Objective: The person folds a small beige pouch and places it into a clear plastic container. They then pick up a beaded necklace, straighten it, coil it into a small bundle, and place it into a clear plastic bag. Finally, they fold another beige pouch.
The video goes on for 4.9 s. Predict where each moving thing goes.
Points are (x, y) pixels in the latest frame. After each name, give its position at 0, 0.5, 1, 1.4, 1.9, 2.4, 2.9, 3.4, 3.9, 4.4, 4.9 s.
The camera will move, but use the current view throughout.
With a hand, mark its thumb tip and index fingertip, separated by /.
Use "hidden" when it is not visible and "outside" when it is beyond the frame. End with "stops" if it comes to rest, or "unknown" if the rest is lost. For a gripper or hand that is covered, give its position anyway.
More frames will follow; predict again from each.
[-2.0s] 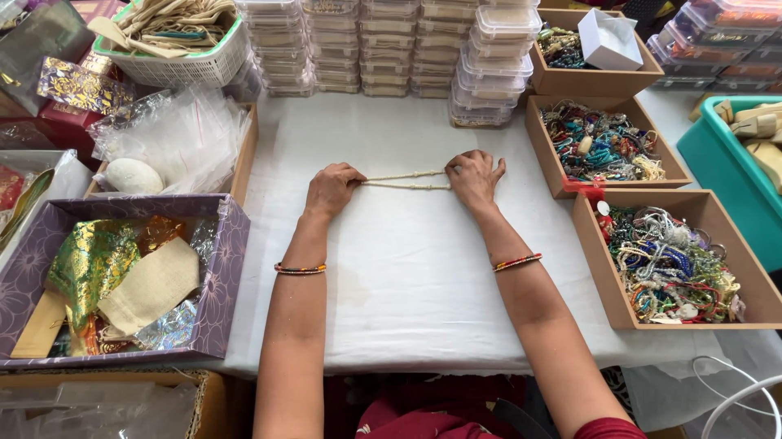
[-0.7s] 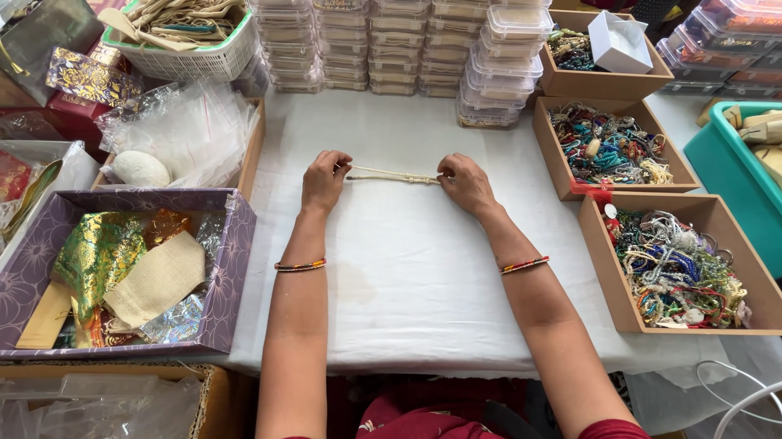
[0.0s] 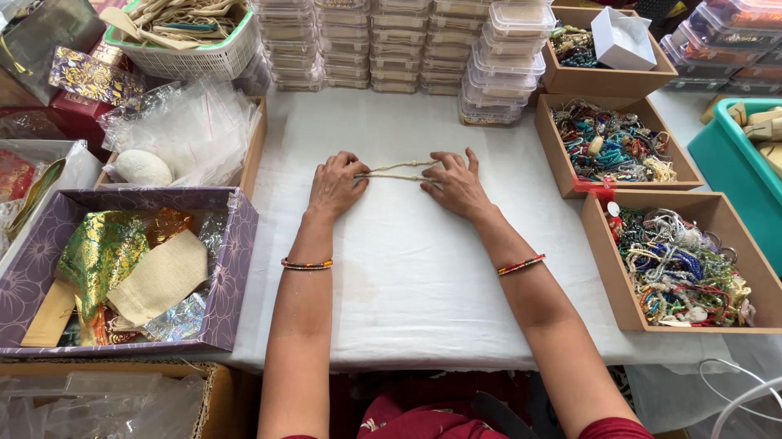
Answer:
cream beaded necklace: (401, 171) (401, 164) (426, 149) (412, 149) (413, 162) (409, 150) (408, 155) (410, 171) (416, 163) (413, 169) (410, 155)
left hand: (364, 180)/(363, 174) (350, 155)/(353, 148) (364, 156)/(361, 154) (326, 153)/(319, 140) (321, 170)/(327, 166) (388, 186)/(377, 152) (381, 176)/(366, 145) (369, 179)/(368, 172) (378, 179)/(364, 154) (372, 178)/(371, 177) (348, 148)/(350, 151)
right hand: (424, 182)/(427, 174) (430, 178)/(432, 169) (488, 135)/(484, 128) (485, 156)/(480, 144) (498, 168)/(487, 158) (414, 174)/(427, 141) (437, 158)/(447, 147) (451, 168)/(443, 169) (438, 167)/(456, 143) (418, 178)/(428, 169) (432, 164)/(438, 163)

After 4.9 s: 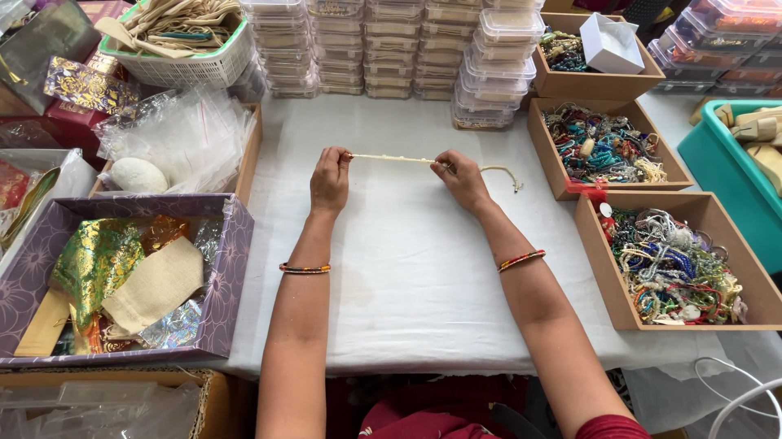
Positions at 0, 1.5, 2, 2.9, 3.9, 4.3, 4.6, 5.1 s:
cream beaded necklace: (409, 160) (411, 191) (411, 187) (409, 180) (402, 174) (404, 178) (397, 180) (374, 153)
left hand: (348, 152)/(350, 155) (400, 175)/(404, 178) (403, 179)/(405, 176) (398, 173)/(401, 183) (395, 170)/(403, 179) (399, 168)/(403, 183) (394, 164)/(400, 182) (365, 157)/(376, 150)
right hand: (432, 168)/(437, 167) (397, 195)/(405, 186) (405, 188)/(413, 182) (416, 187)/(422, 175) (406, 181)/(404, 183) (410, 173)/(416, 169) (409, 171)/(418, 171) (411, 193)/(415, 180)

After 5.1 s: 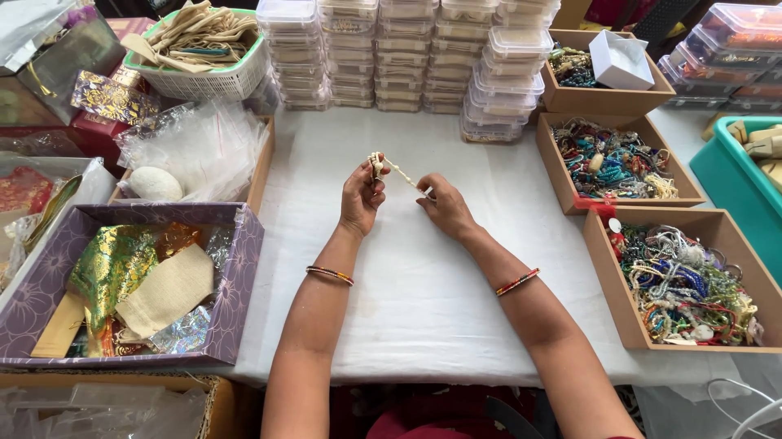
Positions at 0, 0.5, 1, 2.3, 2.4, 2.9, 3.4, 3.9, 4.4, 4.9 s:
cream beaded necklace: (380, 163) (402, 190) (401, 190) (416, 196) (417, 196) (408, 190) stops
left hand: (372, 167)/(383, 160) (400, 178)/(405, 186) (398, 181)/(399, 189) (412, 191)/(412, 179) (415, 194)/(413, 182) (399, 180)/(400, 177) (407, 182)/(406, 179) (410, 185)/(408, 183) (409, 186)/(408, 182) (404, 183)/(404, 180)
right hand: (417, 202)/(421, 189) (412, 188)/(412, 184) (415, 186)/(419, 183) (414, 192)/(419, 185) (415, 192)/(419, 185) (426, 187)/(425, 181) (428, 177)/(413, 182) (416, 192)/(415, 182) (413, 196)/(419, 177) (407, 195)/(408, 192)

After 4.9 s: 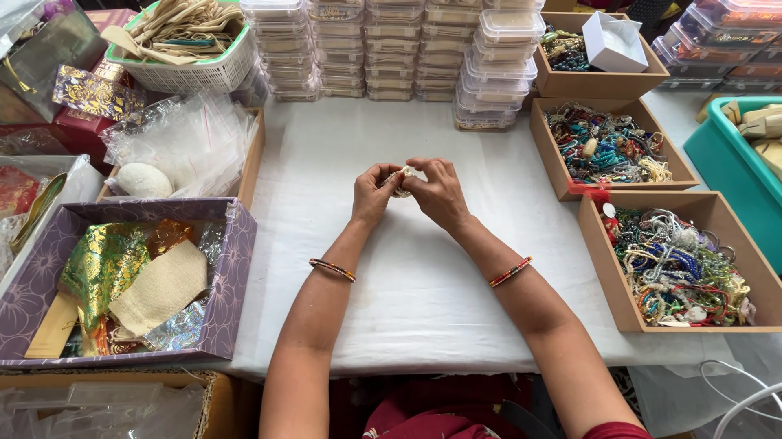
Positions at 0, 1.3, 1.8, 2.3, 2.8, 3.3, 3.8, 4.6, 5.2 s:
cream beaded necklace: (404, 182) (395, 191) (393, 192) (403, 196) (394, 189) (390, 193) (391, 195) stops
left hand: (400, 172)/(401, 169) (393, 175)/(391, 173) (384, 180)/(381, 179) (396, 182)/(393, 173) (350, 136)/(343, 130) (203, 132)/(186, 138) (214, 149)/(209, 132) (175, 143)/(184, 138) (182, 125)/(163, 115)
right hand: (404, 185)/(405, 182) (398, 180)/(388, 164) (399, 185)/(388, 179) (403, 185)/(389, 181) (398, 180)/(390, 178) (392, 184)/(385, 181) stops

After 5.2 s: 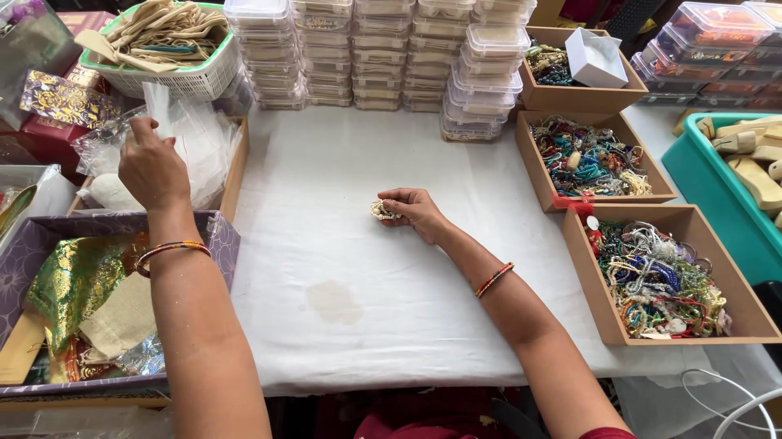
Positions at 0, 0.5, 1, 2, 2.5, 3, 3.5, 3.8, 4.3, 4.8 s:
cream beaded necklace: (384, 211) (385, 207) (383, 200) (387, 201) (386, 202) (389, 203) (411, 180) (402, 178) (403, 182) (400, 187)
small clear zip bag: (156, 107) (231, 112) (363, 169) (359, 177) (359, 177) (363, 175) (366, 172) (365, 172) (374, 169) (373, 170)
small clear zip bag: (156, 104) (228, 113) (326, 172) (304, 137) (254, 151) (199, 168) stops
left hand: (168, 135)/(150, 125) (252, 131)/(256, 126) (373, 186)/(374, 180) (303, 149)/(303, 145) (213, 152)/(185, 123) (381, 192)/(376, 195) (368, 191)/(373, 187) (371, 189)/(363, 181) (370, 189)/(376, 187) (378, 196)/(389, 175)
right hand: (385, 200)/(378, 198) (386, 199)/(379, 195) (387, 191)/(380, 187) (389, 193)/(383, 189) (389, 194)/(383, 190) (392, 196)/(385, 190) (417, 175)/(416, 166) (406, 178)/(403, 165) (406, 178)/(404, 166) (403, 183)/(402, 176)

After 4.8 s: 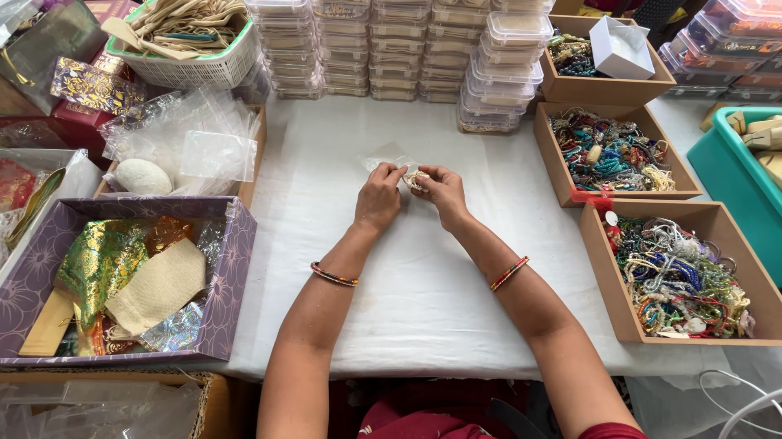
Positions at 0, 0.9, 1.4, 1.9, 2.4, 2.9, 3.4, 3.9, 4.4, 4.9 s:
cream beaded necklace: (415, 179) (404, 183) (409, 185) (406, 185) (400, 185) hidden hidden hidden (408, 188) (403, 195)
small clear zip bag: (389, 162) (391, 164) (397, 168) (400, 177) (401, 179) (404, 162) (401, 167) (389, 217) (407, 202) (409, 211)
left hand: (394, 189)/(405, 167) (401, 191)/(407, 165) (394, 188)/(405, 165) (393, 183)/(406, 168) (390, 179)/(407, 168) (395, 158)/(402, 151) (380, 156)/(386, 146) (369, 168)/(368, 171) (383, 177)/(386, 180) (388, 191)/(391, 187)
right hand: (419, 176)/(418, 169) (409, 186)/(413, 180) (417, 197)/(407, 176) (429, 189)/(411, 173) (405, 185)/(413, 174) (426, 171)/(435, 149) (422, 175)/(424, 172) (387, 214)/(392, 173) (420, 185)/(414, 170) (420, 180)/(416, 174)

